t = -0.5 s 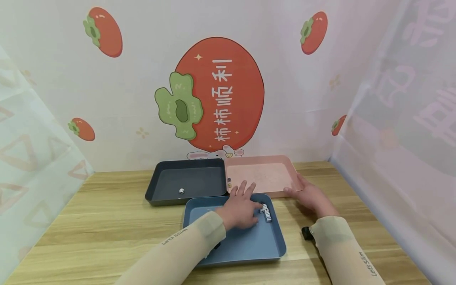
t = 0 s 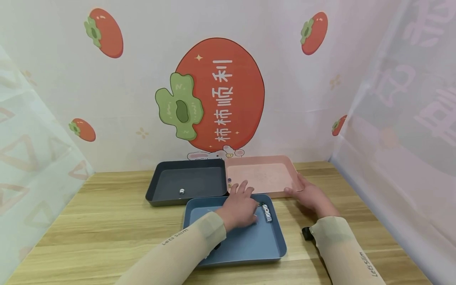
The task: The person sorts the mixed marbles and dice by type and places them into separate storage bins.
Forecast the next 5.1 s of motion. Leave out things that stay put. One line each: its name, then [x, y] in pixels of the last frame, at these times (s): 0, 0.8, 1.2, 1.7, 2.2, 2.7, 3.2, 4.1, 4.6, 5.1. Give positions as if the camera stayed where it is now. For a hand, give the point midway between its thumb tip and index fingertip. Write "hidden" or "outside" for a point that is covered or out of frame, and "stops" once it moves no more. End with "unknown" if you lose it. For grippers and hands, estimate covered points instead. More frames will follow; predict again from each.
white die: [259, 213] [254, 218] [255, 215] [244, 202] [219, 184] [189, 171] [174, 176] [176, 186] stops
left hand: [257, 216] [255, 220] [256, 216] [245, 204] [219, 186] [188, 173] [173, 177] [178, 173] [212, 181] [231, 200]

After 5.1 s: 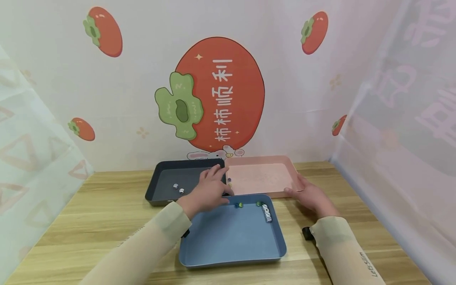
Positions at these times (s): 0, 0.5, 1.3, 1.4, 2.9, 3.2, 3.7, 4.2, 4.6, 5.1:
green marble: [241, 205] [241, 205] [241, 205] [241, 205] [239, 205] [239, 205] [239, 180] [238, 178] [233, 192] [233, 192]
left hand: [231, 200] [236, 206] [234, 208] [233, 207] [239, 208] [241, 211] [238, 184] [238, 180] [240, 175] [236, 176]

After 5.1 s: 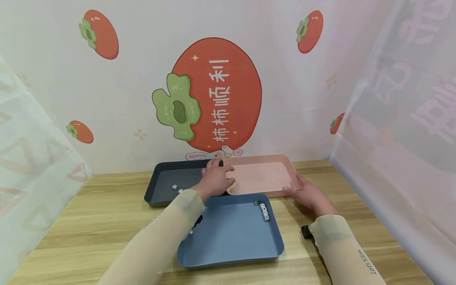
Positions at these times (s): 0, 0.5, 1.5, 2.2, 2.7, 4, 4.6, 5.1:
dark teal marble: hidden [187, 232] hidden hidden [191, 229] [233, 173] [231, 189] hidden
left hand: [234, 175] [214, 183] [187, 233] [189, 232] [189, 230] [234, 174] stops

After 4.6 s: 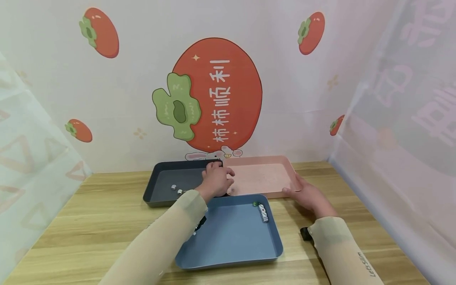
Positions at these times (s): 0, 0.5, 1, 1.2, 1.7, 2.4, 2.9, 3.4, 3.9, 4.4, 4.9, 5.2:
green marble: [255, 203] [255, 203] [255, 203] [255, 203] [255, 203] [255, 206] [255, 207] [246, 188] [237, 170] [234, 175] [235, 181] hidden
left hand: [234, 179] [233, 177] [242, 183] [248, 191] [255, 203] [257, 206] [256, 210] [256, 211] [240, 176] [234, 178] [230, 176] [238, 179]

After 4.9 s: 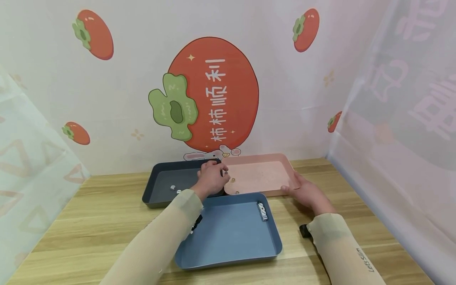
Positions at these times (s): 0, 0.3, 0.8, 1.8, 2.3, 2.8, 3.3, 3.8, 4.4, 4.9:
dark glass marble: [258, 202] [258, 202] [258, 202] [257, 203] [256, 204] [249, 203] [245, 204] [248, 206] [238, 173] [231, 178]
left hand: [229, 175] [236, 178] [251, 189] [259, 203] [257, 205] [249, 205] [246, 205] [250, 209] [239, 176] [232, 178]

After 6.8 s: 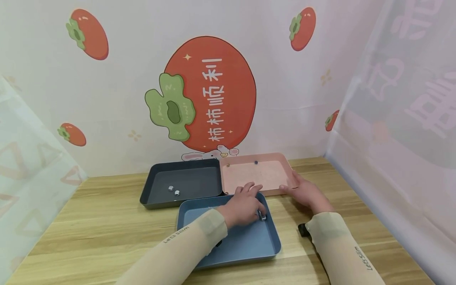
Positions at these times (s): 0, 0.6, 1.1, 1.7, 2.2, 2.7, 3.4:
white die: [263, 218] [259, 218] [256, 219] [252, 214] [215, 188] [164, 177] [160, 179]
left hand: [262, 217] [260, 220] [257, 221] [253, 217] [214, 191] [162, 179] [157, 178]

